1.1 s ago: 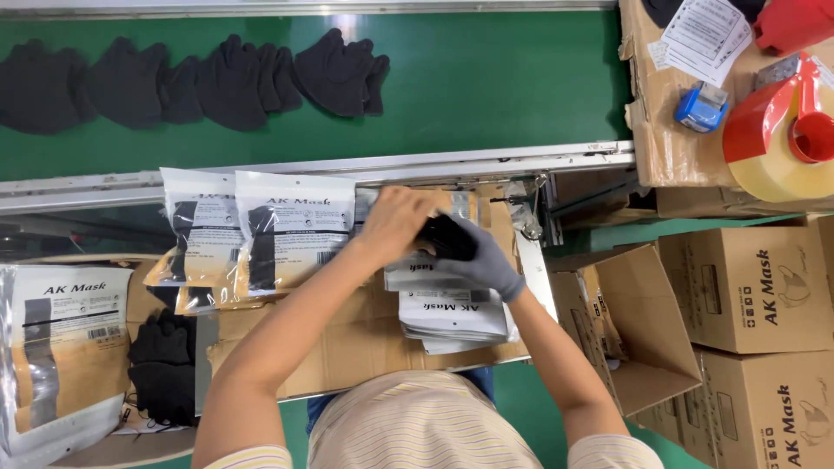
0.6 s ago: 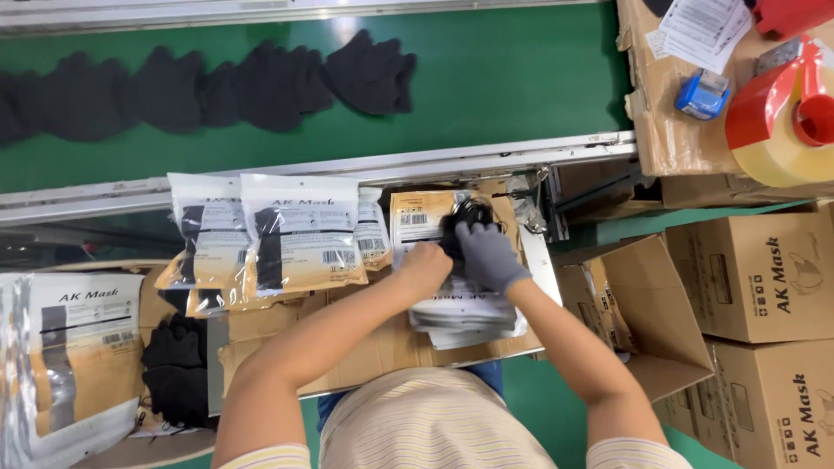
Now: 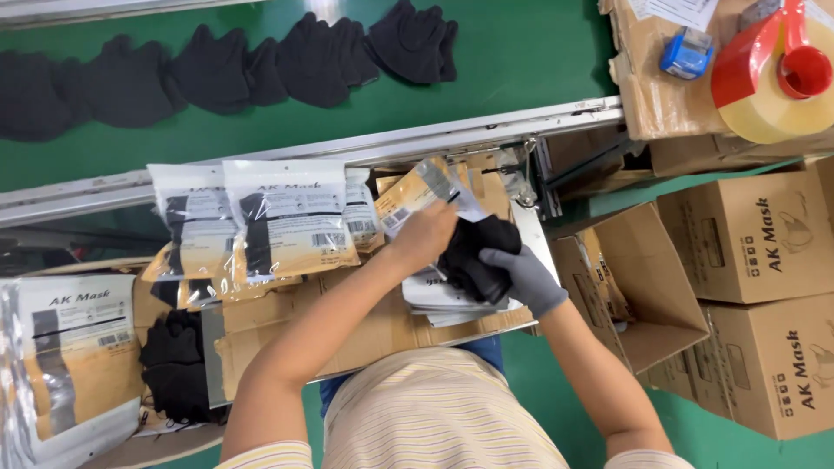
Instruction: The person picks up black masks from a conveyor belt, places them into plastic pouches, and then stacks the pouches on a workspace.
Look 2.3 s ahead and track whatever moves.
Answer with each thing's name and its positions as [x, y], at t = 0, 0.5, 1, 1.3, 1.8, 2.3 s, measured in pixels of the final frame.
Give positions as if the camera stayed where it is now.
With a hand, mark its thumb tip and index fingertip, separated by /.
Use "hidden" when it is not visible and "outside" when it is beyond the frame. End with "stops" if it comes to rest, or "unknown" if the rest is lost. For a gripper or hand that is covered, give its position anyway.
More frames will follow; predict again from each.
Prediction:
black mask bunch: [480, 255] [515, 240] hidden hidden hidden hidden
white and orange AK Mask plastic pouch: [427, 203] [469, 243] [417, 312] [426, 283] [227, 209] [233, 233]
left hand: [450, 222]/[451, 220] [493, 279]/[494, 247] [454, 311]/[456, 307] [425, 261]/[408, 261] [249, 207]/[218, 165] [271, 129]/[244, 71]
right hand: [487, 255]/[481, 241] [499, 268]/[493, 253] [449, 326]/[442, 306] [413, 275]/[409, 267] [328, 265]/[294, 207] [530, 55]/[563, 57]

